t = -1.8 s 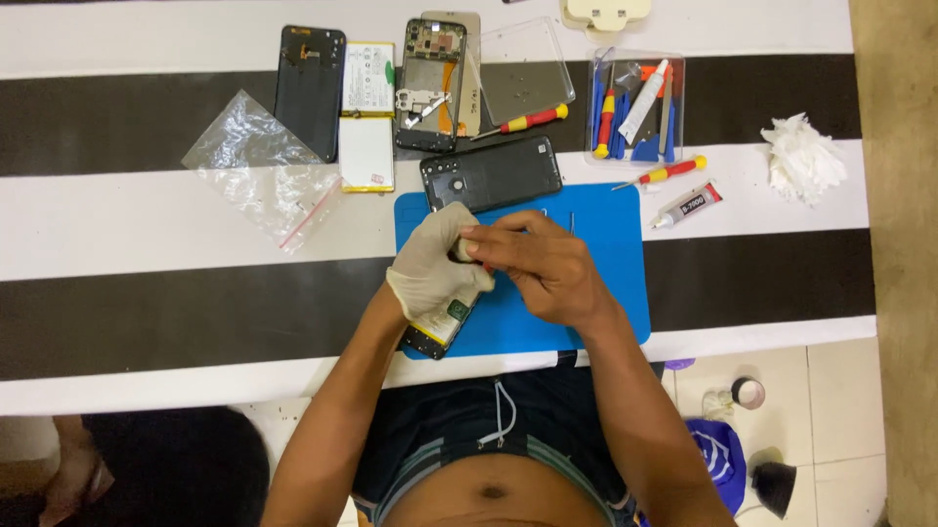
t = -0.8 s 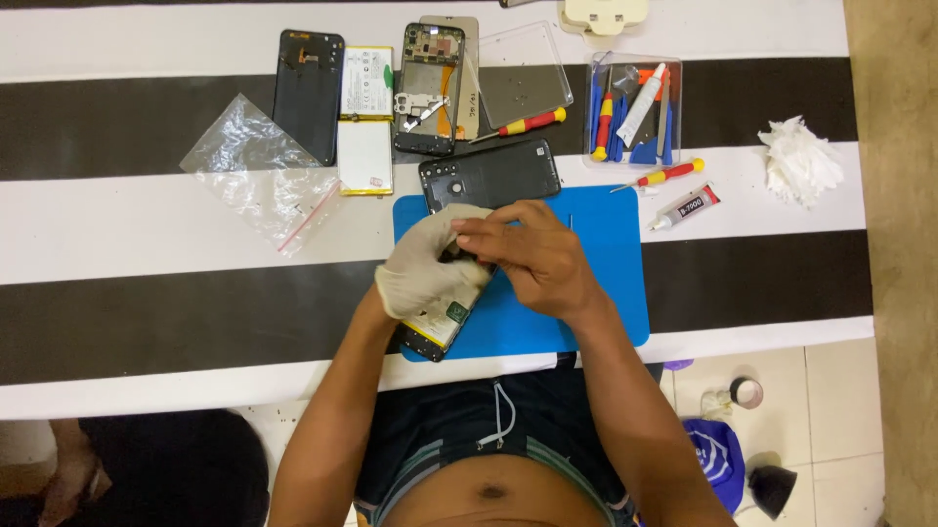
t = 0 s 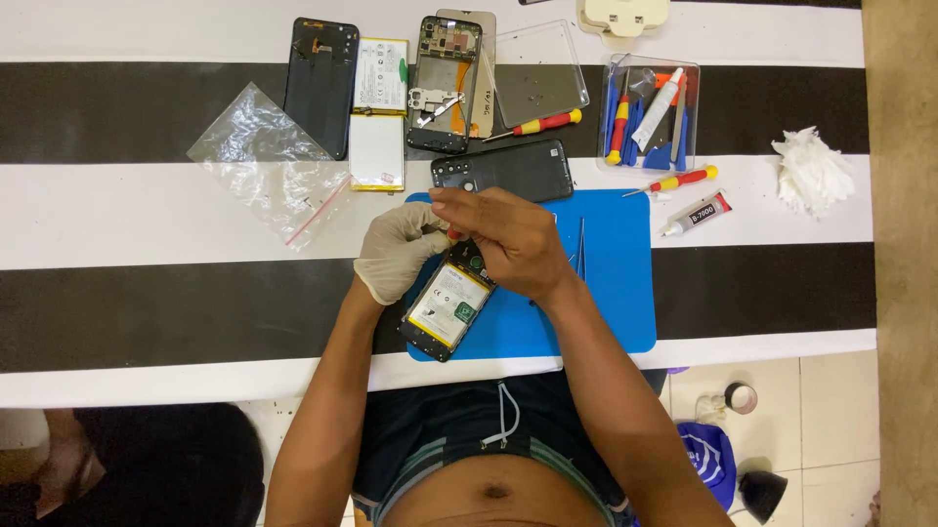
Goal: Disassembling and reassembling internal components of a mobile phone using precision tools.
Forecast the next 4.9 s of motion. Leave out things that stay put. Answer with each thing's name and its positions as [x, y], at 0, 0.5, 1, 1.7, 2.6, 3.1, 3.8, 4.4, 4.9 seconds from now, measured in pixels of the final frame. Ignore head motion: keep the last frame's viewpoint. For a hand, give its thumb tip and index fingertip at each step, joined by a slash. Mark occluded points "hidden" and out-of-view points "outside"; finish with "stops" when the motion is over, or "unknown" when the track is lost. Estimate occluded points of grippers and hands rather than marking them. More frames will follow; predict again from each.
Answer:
opened phone with exposed battery: [450, 300] [450, 300] [450, 300] [453, 300] [472, 304] [462, 273] [462, 281] stops
red and yellow precision screwdriver: [454, 233] [457, 232] [456, 239] [464, 230] [579, 208] stops
metal tweezers: [580, 252] [580, 252] [580, 252] [580, 252] [628, 260] [568, 248] [561, 250] [555, 246] [544, 240]
left hand: [450, 242]/[453, 230] [450, 241]/[453, 229] [444, 248]/[452, 233] [475, 250]/[466, 229] [521, 205]/[521, 171] [497, 309]/[458, 224] [493, 305]/[454, 232] stops
right hand: [461, 212]/[434, 206] [463, 214]/[435, 205] [468, 213]/[429, 227] [477, 222]/[452, 197] [617, 270]/[615, 256] [559, 248]/[564, 246] [554, 251]/[549, 248] [545, 243]/[541, 238] [535, 240]/[529, 234]

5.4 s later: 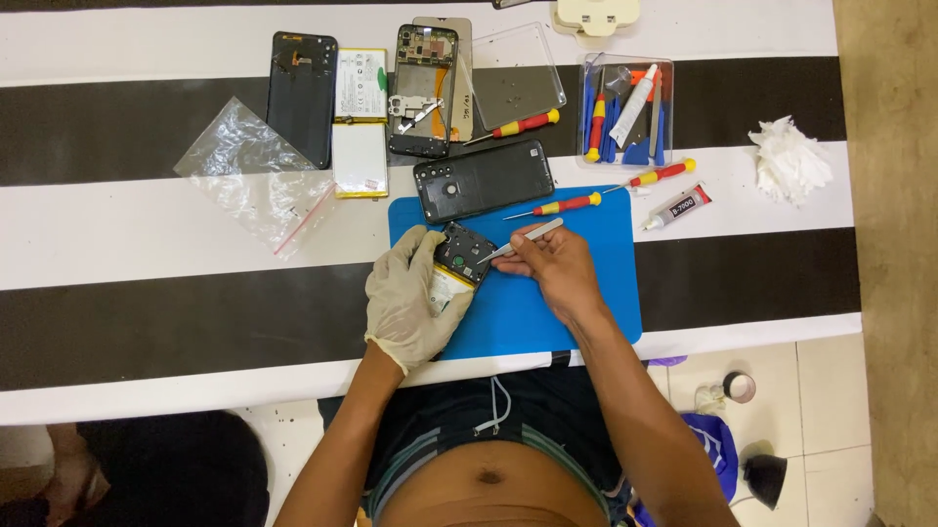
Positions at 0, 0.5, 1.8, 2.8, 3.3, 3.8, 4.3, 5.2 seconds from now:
metal tweezers: [522, 240] [530, 242] [644, 286] [632, 288] [687, 301] [505, 189] [498, 197] [547, 217]
black motherboard cover plate: [465, 252] [468, 249] [584, 264] [586, 262] stops
left hand: [473, 296]/[440, 232] [455, 287]/[434, 233] [447, 283]/[448, 249] stops
right hand: [519, 239]/[515, 239] [527, 238]/[524, 237] [642, 282]/[636, 276] [631, 285]/[624, 283] [684, 294]/[680, 287] [490, 193]/[489, 184] [486, 200]/[487, 191] [538, 219]/[538, 212]

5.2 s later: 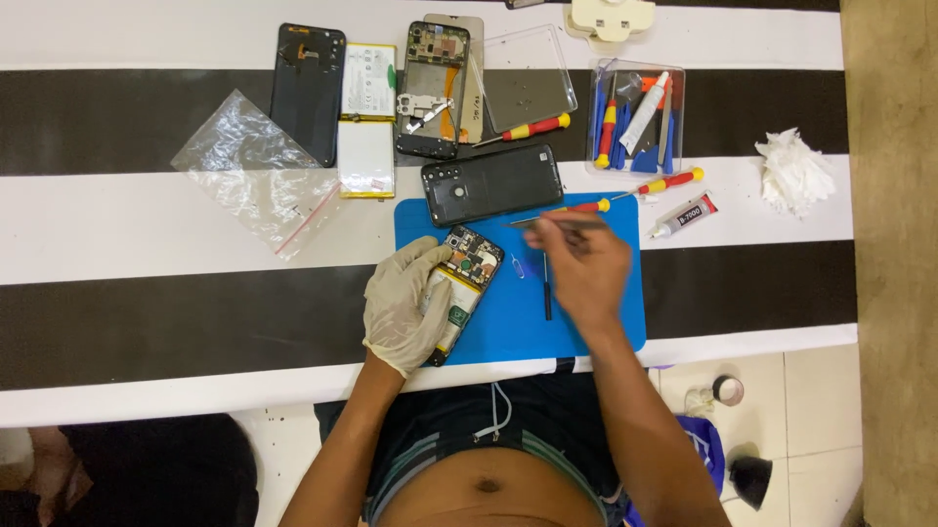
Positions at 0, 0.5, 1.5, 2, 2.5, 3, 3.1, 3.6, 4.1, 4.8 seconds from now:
opened phone with exposed battery: [456, 293] [456, 293] [451, 289] [465, 310] stops
metal tweezers: [557, 222] [613, 278] [540, 288] [556, 280] [552, 281] [548, 271] [546, 279] [548, 280] [524, 272] [543, 281]
left hand: [448, 287]/[450, 252] [449, 287]/[451, 252] [445, 324]/[420, 275] [455, 323]/[437, 273] [464, 309]/[468, 263] [465, 311]/[468, 265] [465, 310]/[470, 264] [463, 306]/[470, 262] [449, 301]/[452, 272] [461, 303]/[466, 250]
right hand: [545, 223]/[545, 215] [597, 271]/[596, 266] [533, 290]/[532, 281] [549, 279]/[547, 272] [542, 280]/[541, 273] [534, 271]/[533, 266] [533, 281]/[532, 275] [535, 282]/[534, 275] [509, 275]/[506, 268] [535, 281]/[532, 276]

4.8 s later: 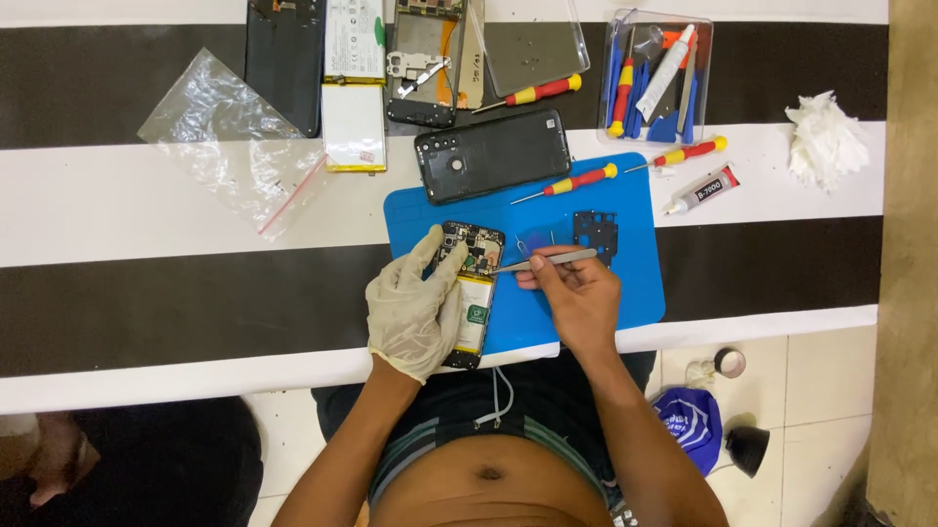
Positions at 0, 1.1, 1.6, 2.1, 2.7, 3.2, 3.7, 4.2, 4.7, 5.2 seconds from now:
metal tweezers: [545, 261] [551, 246] [551, 234] [554, 235] [563, 242] [554, 277] [567, 303] [582, 310] [587, 310] [585, 282]
left hand: [456, 286]/[462, 229] [449, 286]/[466, 248] [450, 285]/[466, 246] [452, 290]/[468, 248] [452, 290]/[469, 249] [454, 288]/[469, 245] [454, 287]/[471, 243] [454, 285]/[472, 245] [454, 287]/[469, 243] [446, 279]/[462, 238]
right hand: [536, 261]/[534, 255] [544, 245]/[540, 240] [543, 234]/[539, 230] [547, 235]/[543, 231] [554, 240]/[551, 237] [543, 275]/[540, 271] [554, 302]/[553, 297] [573, 308]/[571, 303] [580, 309]/[578, 304] [568, 278]/[571, 269]

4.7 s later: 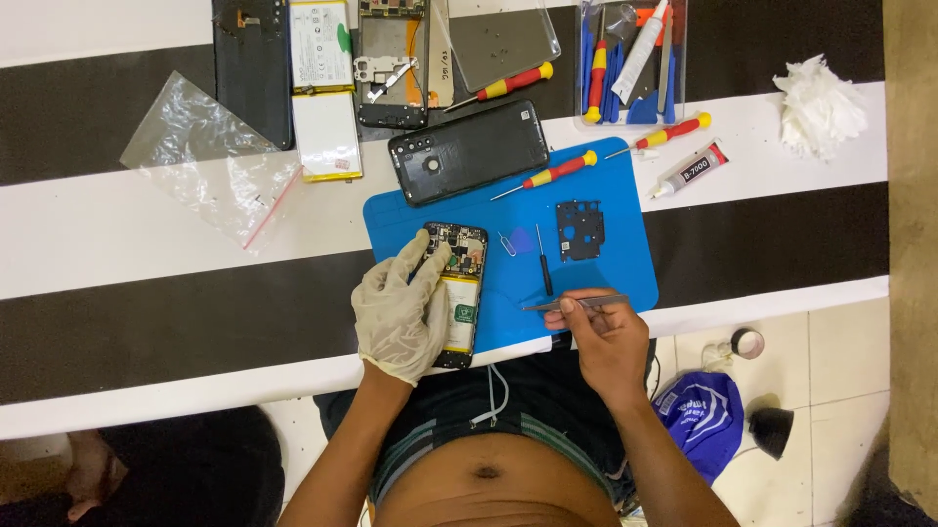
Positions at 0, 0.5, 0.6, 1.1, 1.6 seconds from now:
metal tweezers: [575, 303] [565, 275] [541, 265] [508, 244] [481, 203]
left hand: [436, 288]/[447, 244] [424, 281]/[437, 240] [414, 283]/[424, 238] [427, 283]/[426, 246] [431, 283]/[427, 253]
right hand: [567, 303]/[565, 298] [548, 273]/[550, 264] [525, 265]/[528, 257] [492, 246]/[491, 241] [467, 212]/[464, 206]

